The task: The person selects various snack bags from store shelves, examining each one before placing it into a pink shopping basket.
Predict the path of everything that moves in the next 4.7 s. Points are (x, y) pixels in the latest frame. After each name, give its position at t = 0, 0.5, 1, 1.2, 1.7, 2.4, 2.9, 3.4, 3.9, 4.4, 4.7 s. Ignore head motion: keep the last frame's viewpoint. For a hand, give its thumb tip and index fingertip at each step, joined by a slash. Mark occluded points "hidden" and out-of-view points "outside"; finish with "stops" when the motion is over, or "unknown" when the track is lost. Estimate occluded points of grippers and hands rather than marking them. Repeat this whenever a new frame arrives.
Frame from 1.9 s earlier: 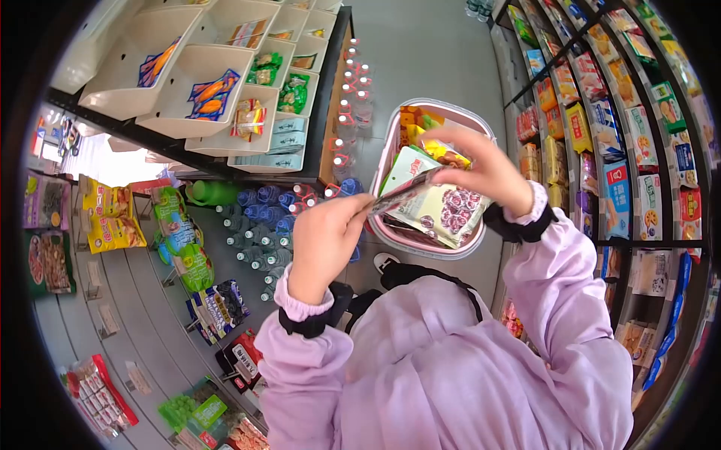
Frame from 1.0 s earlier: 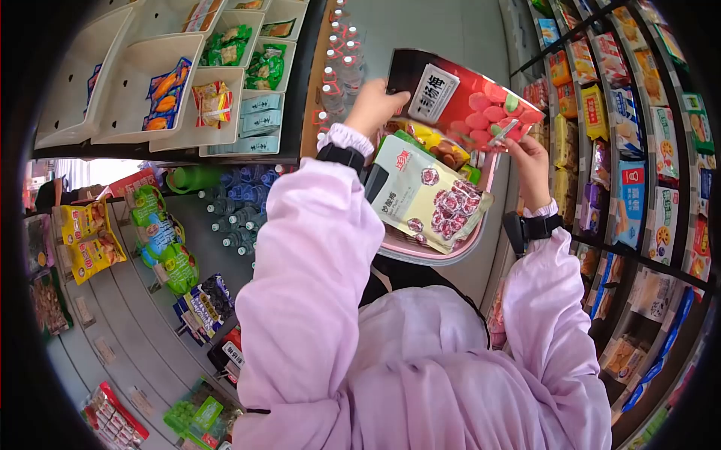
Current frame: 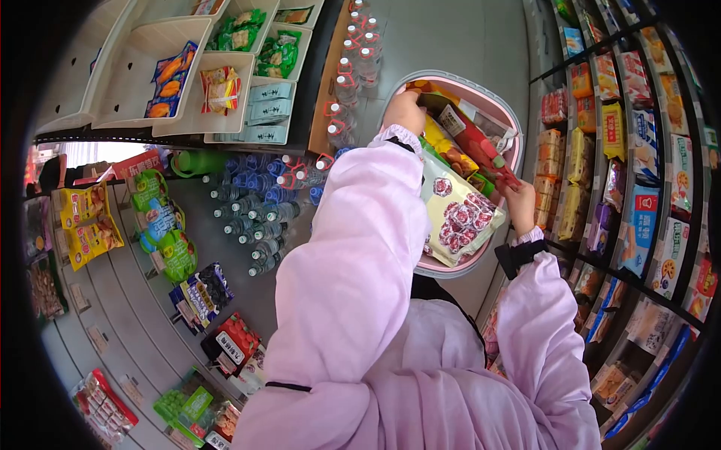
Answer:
red and black bayberry bag: (235, 341) (235, 341) (235, 341) (235, 341) (235, 341) (235, 342) (240, 342) (261, 327) (251, 309) (376, 194) (430, 195)
left hand: (424, 110)/(420, 97) (397, 167)/(389, 145) (267, 302)/(263, 293) (248, 338)/(245, 332) (253, 365)/(249, 373) (244, 365)/(247, 364) (248, 367)/(253, 367) (261, 352)/(267, 352) (221, 338)/(216, 319) (295, 231)/(314, 214) (370, 201)/(389, 191)
right hand: (500, 183)/(502, 185) (511, 202)/(530, 173) (264, 288)/(238, 276) (230, 336)/(214, 329) (218, 344)/(203, 333) (213, 341)/(211, 338) (220, 340)/(217, 335) (247, 319)/(246, 314) (248, 330)/(248, 318) (468, 279)/(459, 233) (496, 242)/(493, 224)

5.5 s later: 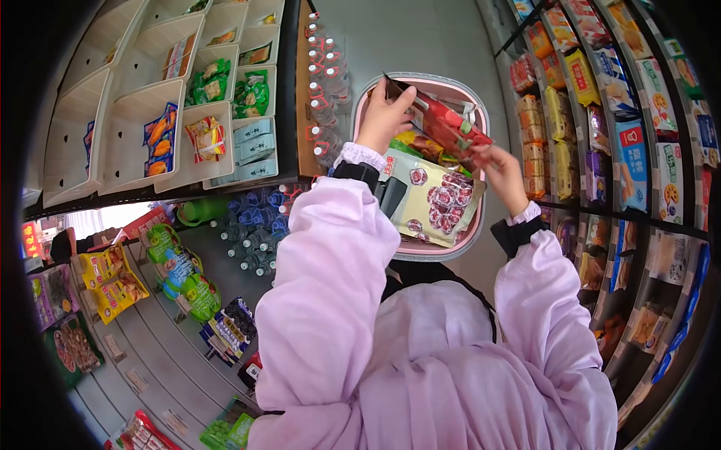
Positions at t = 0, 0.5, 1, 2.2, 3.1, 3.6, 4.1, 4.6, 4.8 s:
purple and yellow dried plum bag: (231, 330) (231, 330) (231, 330) (231, 330) (232, 328) (234, 326) (262, 310) (251, 302) (253, 287)
left hand: (413, 90)/(392, 81) (413, 100)/(393, 91) (359, 226)/(359, 213) (269, 367)/(267, 359) (244, 345)/(244, 351) (242, 349)/(246, 345) (266, 332)/(271, 332) (232, 330)/(230, 319) (215, 316)/(209, 299)
right hand: (480, 162)/(478, 157) (473, 169)/(477, 151) (474, 158)/(482, 132) (236, 324)/(225, 318) (218, 321)/(209, 315) (217, 319)/(217, 317) (245, 298)/(247, 294) (236, 289)/(236, 283) (267, 286)/(260, 265)

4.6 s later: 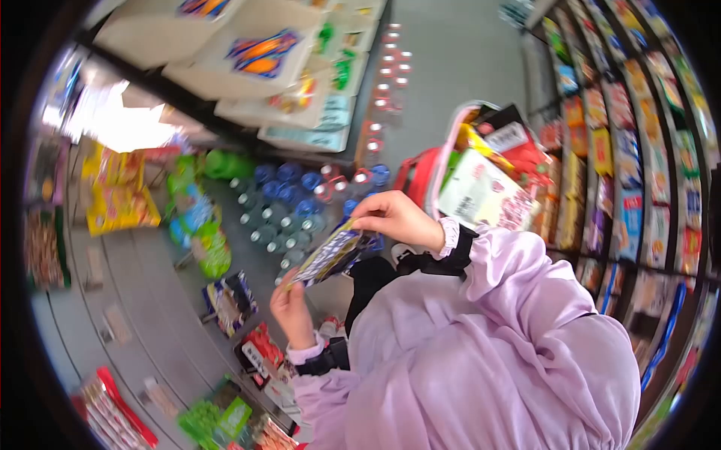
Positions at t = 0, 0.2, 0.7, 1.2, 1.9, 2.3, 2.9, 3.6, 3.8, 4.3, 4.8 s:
purple and yellow dried plum bag: (336, 254) (383, 228) (495, 162) (521, 165) (512, 162) (510, 146) stops
green snack pouch: (210, 250) (210, 250) (210, 250) (210, 250) (210, 250) (210, 250) (210, 250) (211, 249) (216, 243) (225, 248) (232, 246)
left hand: (298, 283)/(294, 272) (331, 249)/(322, 228) (473, 154)/(478, 144) (492, 175)/(492, 172) (530, 154)/(519, 149) (518, 167)/(511, 161) (330, 265)/(331, 256) (204, 281)/(198, 278) (204, 273)/(200, 272) (205, 267)/(206, 267) (205, 266)/(207, 267)
right hand: (356, 226)/(354, 222) (445, 217)/(436, 197) (545, 213)/(533, 206) (556, 192)/(551, 195) (539, 201)/(539, 186) (544, 196)/(557, 178) (411, 217)/(397, 191) (211, 234)/(204, 225) (211, 229)/(201, 221) (203, 234)/(197, 229) (205, 230)/(205, 226)

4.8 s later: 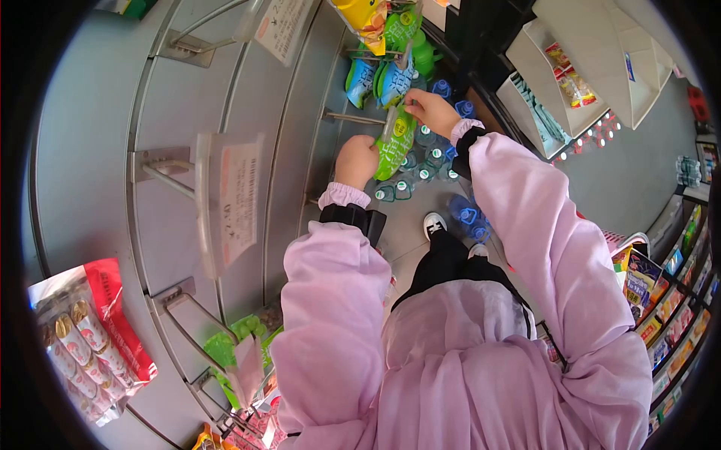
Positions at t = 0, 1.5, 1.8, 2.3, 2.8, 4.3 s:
green snack pouch: (395, 141) (591, 300) (612, 317) (592, 319) (585, 318) hidden
left hand: (373, 146)/(369, 147) (614, 337)/(613, 327) (630, 328)/(627, 322) (595, 301)/(594, 297) (586, 301)/(591, 287) (443, 231)/(445, 220)
right hand: (407, 110)/(409, 106) (609, 323)/(623, 301) (624, 349)/(625, 343) (607, 356)/(606, 353) (600, 351)/(598, 350) (536, 251)/(535, 231)

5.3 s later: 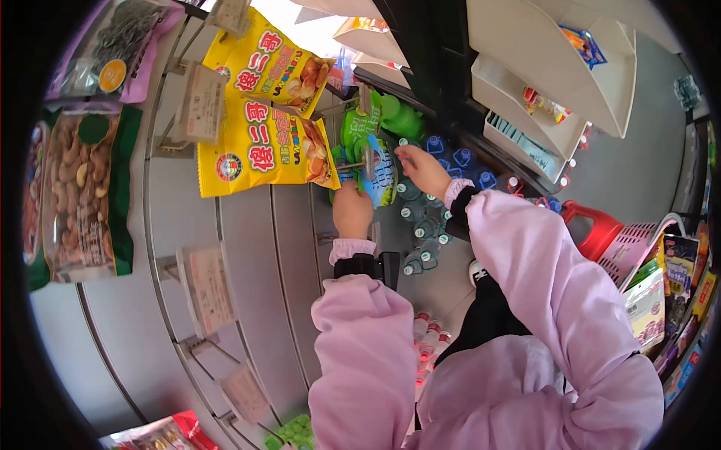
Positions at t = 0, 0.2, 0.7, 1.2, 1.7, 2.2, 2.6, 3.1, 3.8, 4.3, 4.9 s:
blue and green prune pouch: (381, 171) (380, 173) (380, 187) (400, 194) (440, 201) (582, 318) (633, 361) (666, 327) (641, 332) (636, 338) (642, 343)
left hand: (361, 192)/(355, 186) (363, 191)/(356, 187) (363, 191)/(359, 188) (386, 200)/(384, 200) (423, 211)/(421, 211) (573, 345)/(580, 340) (637, 371)/(640, 368) (663, 310)/(663, 304) (629, 316)/(633, 296) (631, 324)/(633, 320) (630, 328)/(645, 313)
right hand: (402, 163)/(397, 152) (390, 153)/(384, 139) (375, 153)/(360, 137) (401, 157)/(394, 152) (466, 189)/(460, 183) (608, 327)/(615, 300) (637, 369)/(639, 358) (671, 355)/(671, 350) (652, 358)/(653, 353) (643, 354)/(642, 351) (643, 365)/(655, 349)

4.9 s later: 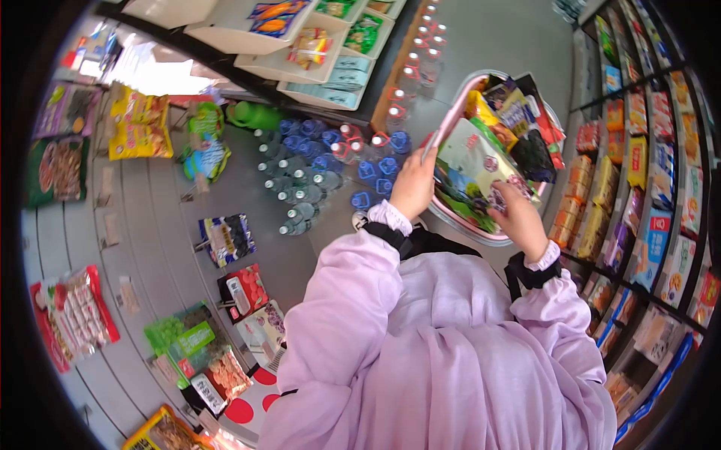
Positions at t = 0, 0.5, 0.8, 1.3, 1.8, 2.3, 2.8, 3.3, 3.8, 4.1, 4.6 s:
blue and green prune pouch: (210, 160) (210, 160) (210, 160) (210, 160) (210, 156) (216, 159) (221, 158) (230, 159) (259, 142) (306, 162) (465, 156)
left hand: (428, 175)/(433, 149) (335, 261)/(331, 250) (301, 260)/(296, 251) (185, 172)/(185, 170) (193, 163)/(190, 162) (198, 165)/(197, 165) (199, 160)/(200, 160) (205, 164)/(207, 164) (217, 140)/(218, 137) (265, 142)/(270, 139) (421, 122)/(427, 119)
right hand: (494, 213)/(498, 187) (428, 191)/(417, 167) (357, 187)/(342, 167) (237, 142)/(233, 134) (208, 129)/(205, 127) (204, 139)/(194, 135) (208, 131)/(207, 129) (227, 135)/(226, 134) (270, 135)/(269, 131) (326, 146)/(329, 135) (503, 159)/(506, 151)

